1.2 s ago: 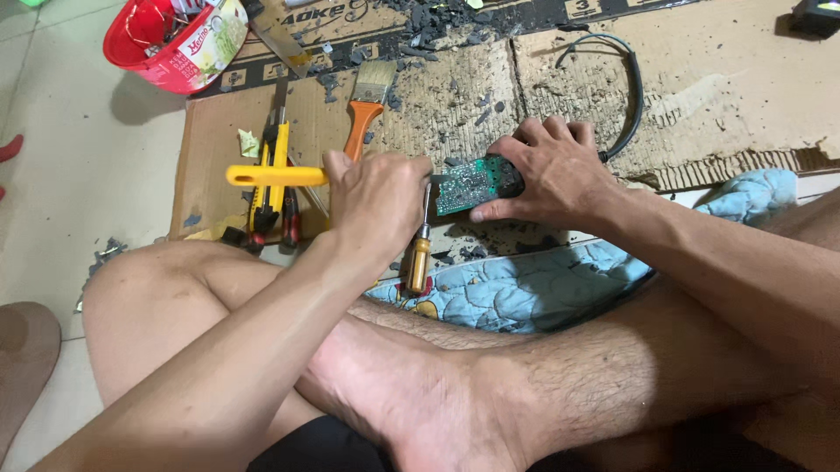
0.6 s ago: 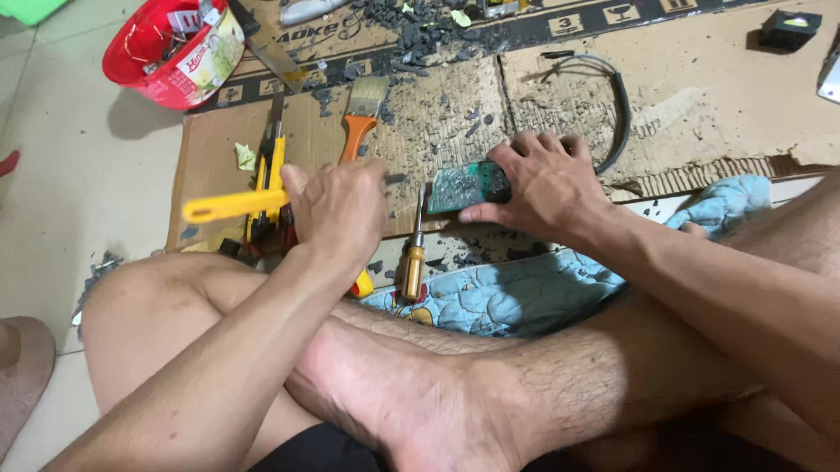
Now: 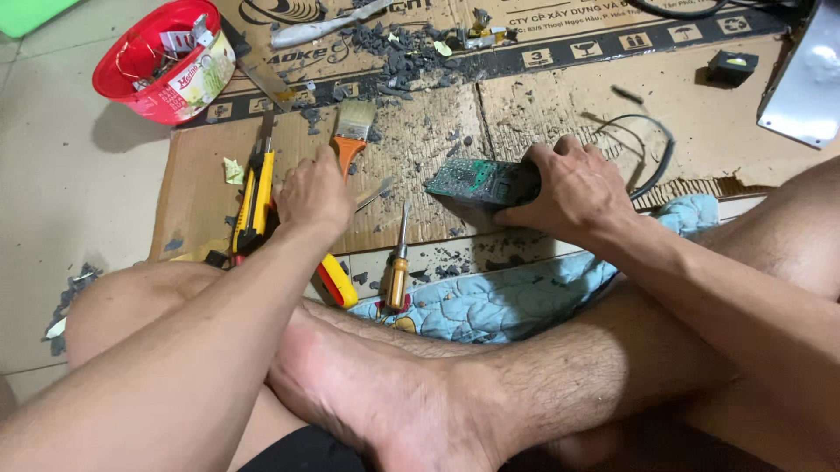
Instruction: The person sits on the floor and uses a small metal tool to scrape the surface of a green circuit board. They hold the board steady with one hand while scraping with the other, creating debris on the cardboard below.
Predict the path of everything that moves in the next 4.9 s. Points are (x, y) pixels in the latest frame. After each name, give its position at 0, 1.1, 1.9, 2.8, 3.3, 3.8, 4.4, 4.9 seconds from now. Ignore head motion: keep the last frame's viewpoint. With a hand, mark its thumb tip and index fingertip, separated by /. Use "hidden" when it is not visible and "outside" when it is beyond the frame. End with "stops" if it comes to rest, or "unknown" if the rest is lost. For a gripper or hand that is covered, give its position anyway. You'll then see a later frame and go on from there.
green circuit board in black casing with cable: (488, 182) (516, 160) (478, 185) (481, 182) (474, 182) (479, 179) stops
orange-handled paintbrush: (349, 144) (452, 155) (371, 195) stops
amber-handled screwdriver: (398, 269) hidden hidden (409, 236) (425, 223) (444, 208) (449, 203) (452, 199)
left hand: (348, 197)/(332, 174) (437, 197)/(447, 190) (409, 245)/(398, 220) (407, 261)/(395, 224) (456, 227)/(469, 222) (452, 223)/(456, 215) (466, 210)/(457, 208) (466, 230)/(460, 211)
right hand: (503, 221)/(532, 165) (523, 198)/(540, 136) (488, 219)/(521, 170) (448, 213)/(518, 192) (471, 212)/(523, 216) (474, 176)/(510, 198) (461, 214)/(509, 202) (457, 213)/(507, 203)

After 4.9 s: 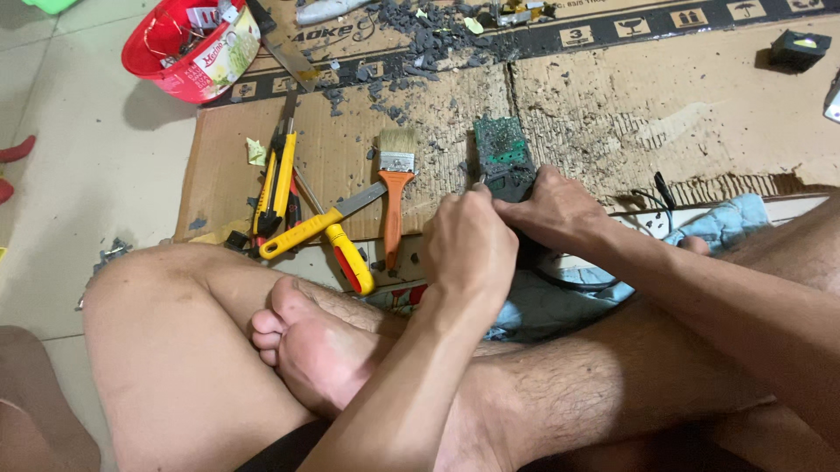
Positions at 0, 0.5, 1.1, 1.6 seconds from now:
left hand: (491, 223)/(485, 203) (493, 204)/(486, 192) (482, 206)/(481, 193) (494, 201)/(484, 189)

